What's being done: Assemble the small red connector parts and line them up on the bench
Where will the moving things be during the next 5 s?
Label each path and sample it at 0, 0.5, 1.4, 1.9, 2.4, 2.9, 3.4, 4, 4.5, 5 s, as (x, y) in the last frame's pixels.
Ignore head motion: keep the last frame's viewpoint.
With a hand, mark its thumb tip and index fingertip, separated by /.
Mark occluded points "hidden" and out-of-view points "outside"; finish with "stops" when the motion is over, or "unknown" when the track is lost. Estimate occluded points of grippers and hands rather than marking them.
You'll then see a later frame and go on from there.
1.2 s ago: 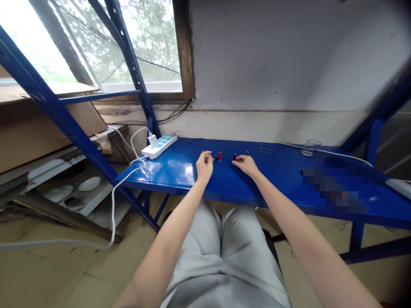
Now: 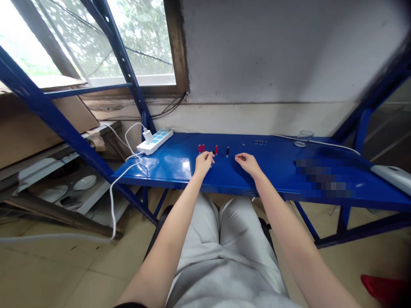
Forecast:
small screwdriver: hidden hidden hidden (237, 157) (231, 155) (228, 156) (230, 156) stops
left hand: (212, 153)/(214, 158) (213, 156)/(215, 161) (213, 156)/(215, 160) (212, 155)/(214, 159) (218, 155)/(219, 158) (228, 155)/(230, 152) (222, 154)/(223, 152) (225, 154)/(226, 155) (223, 150)/(224, 162) (226, 152)/(226, 156)
right hand: (236, 158)/(235, 158) (235, 161)/(232, 161) (286, 160)/(299, 148) (231, 159)/(234, 156) (225, 156)/(227, 156) (228, 156)/(225, 156) (229, 156)/(227, 155) (237, 148)/(235, 158) stops

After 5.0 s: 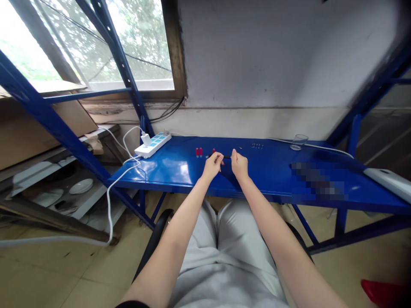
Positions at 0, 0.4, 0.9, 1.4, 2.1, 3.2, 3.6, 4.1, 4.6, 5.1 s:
black connector: (220, 158) (220, 159) (220, 158) (219, 157) (216, 155) (220, 158) (221, 159) (223, 159) (231, 154) (230, 152)
small screwdriver: (229, 157) (229, 158) (228, 157) (227, 156) (227, 155) (229, 162) (230, 162) (230, 160) (236, 152) (236, 152)
left hand: (223, 156)/(223, 159) (220, 153)/(221, 166) (220, 153)/(220, 164) (218, 153)/(219, 162) (215, 152)/(216, 158) (220, 155)/(221, 157) (221, 156)/(223, 158) stops
right hand: (234, 151)/(231, 162) (233, 151)/(231, 163) (231, 152)/(233, 162) (230, 152)/(230, 159) (232, 152)/(231, 159) (220, 161)/(220, 164) (220, 161)/(221, 165) (222, 164)/(226, 164) (230, 154)/(234, 155) (230, 154)/(232, 154)

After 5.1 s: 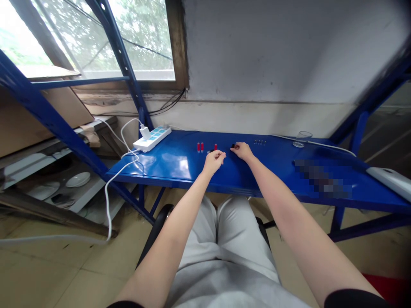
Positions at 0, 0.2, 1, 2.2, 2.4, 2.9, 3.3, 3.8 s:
small screwdriver: (238, 148) (238, 147) hidden (251, 154) (251, 155) (231, 151) (230, 154) (228, 157)
left hand: (225, 153)/(225, 158) (225, 153)/(225, 158) (223, 153)/(224, 158) (223, 146)/(220, 141) (217, 148)/(218, 148) (211, 145)/(216, 151) (216, 148)/(219, 155) (215, 148)/(218, 154)
right hand: (231, 149)/(233, 150) (231, 149)/(233, 150) (235, 151)/(236, 151) (245, 151)/(243, 152) (245, 152)/(243, 152) (226, 148)/(226, 153) (222, 153)/(223, 162) (221, 156)/(223, 157)

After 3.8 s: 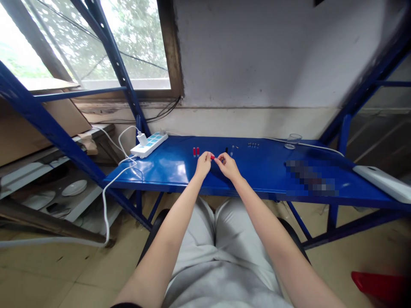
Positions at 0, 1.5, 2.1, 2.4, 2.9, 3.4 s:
red connector: (213, 157) (215, 155) (215, 158) (216, 160) (222, 157) (238, 152)
small screwdriver: (223, 161) (225, 160) (222, 162) (222, 162) (227, 160) (243, 154)
right hand: (216, 160)/(218, 161) (220, 157)/(218, 157) (216, 161)/(215, 161) (214, 163)/(216, 163) (221, 160)/(222, 161) (236, 156)/(239, 157)

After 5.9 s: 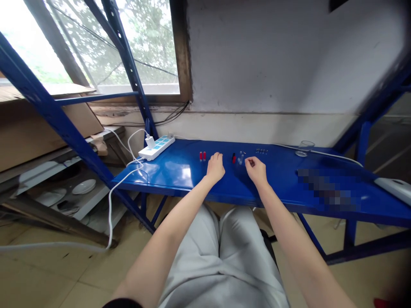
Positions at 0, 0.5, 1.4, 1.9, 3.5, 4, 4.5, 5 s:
small screwdriver: (251, 163) (250, 163) hidden hidden (220, 165) (222, 164) stops
left hand: (222, 164)/(224, 157) (221, 163)/(223, 162) (218, 161)/(214, 157) (217, 160)/(215, 158) (210, 157)/(214, 167) (215, 157)/(216, 165) (213, 156)/(213, 166) (217, 157)/(216, 165)
right hand: (246, 161)/(244, 162) (244, 161)/(243, 162) (219, 160)/(219, 167) (220, 161)/(220, 168) (220, 162)/(221, 170) (223, 160)/(224, 168) (221, 160)/(223, 169) (225, 159)/(226, 168)

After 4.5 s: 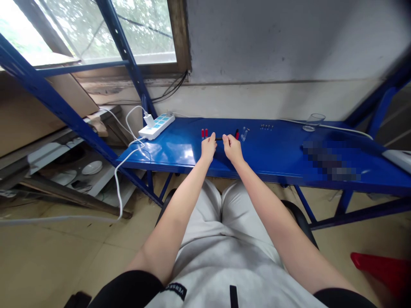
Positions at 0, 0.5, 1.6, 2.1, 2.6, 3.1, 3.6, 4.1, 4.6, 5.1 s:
black connector: (216, 139) (218, 139) (220, 138) (218, 139) (216, 139) (215, 140) (218, 140) (216, 140) (214, 138) (230, 142)
small screwdriver: (223, 139) (226, 138) (227, 138) (226, 138) (224, 139) (227, 141) (226, 142) (225, 144) (229, 144) (247, 145)
left hand: (214, 132)/(215, 143) (219, 132)/(218, 141) (222, 136)/(222, 136) (220, 135)/(220, 139) (217, 134)/(217, 139) (214, 132)/(213, 138) (219, 135)/(218, 139) (220, 137)/(219, 138) (219, 138)/(218, 140) (234, 145)/(231, 146)
right hand: (224, 135)/(226, 145) (228, 134)/(228, 144) (229, 134)/(229, 144) (229, 134)/(227, 144) (228, 136)/(224, 141) (223, 140)/(222, 135) (224, 140)/(221, 138) (223, 142)/(219, 142) (227, 141)/(224, 140) (242, 146)/(241, 147)

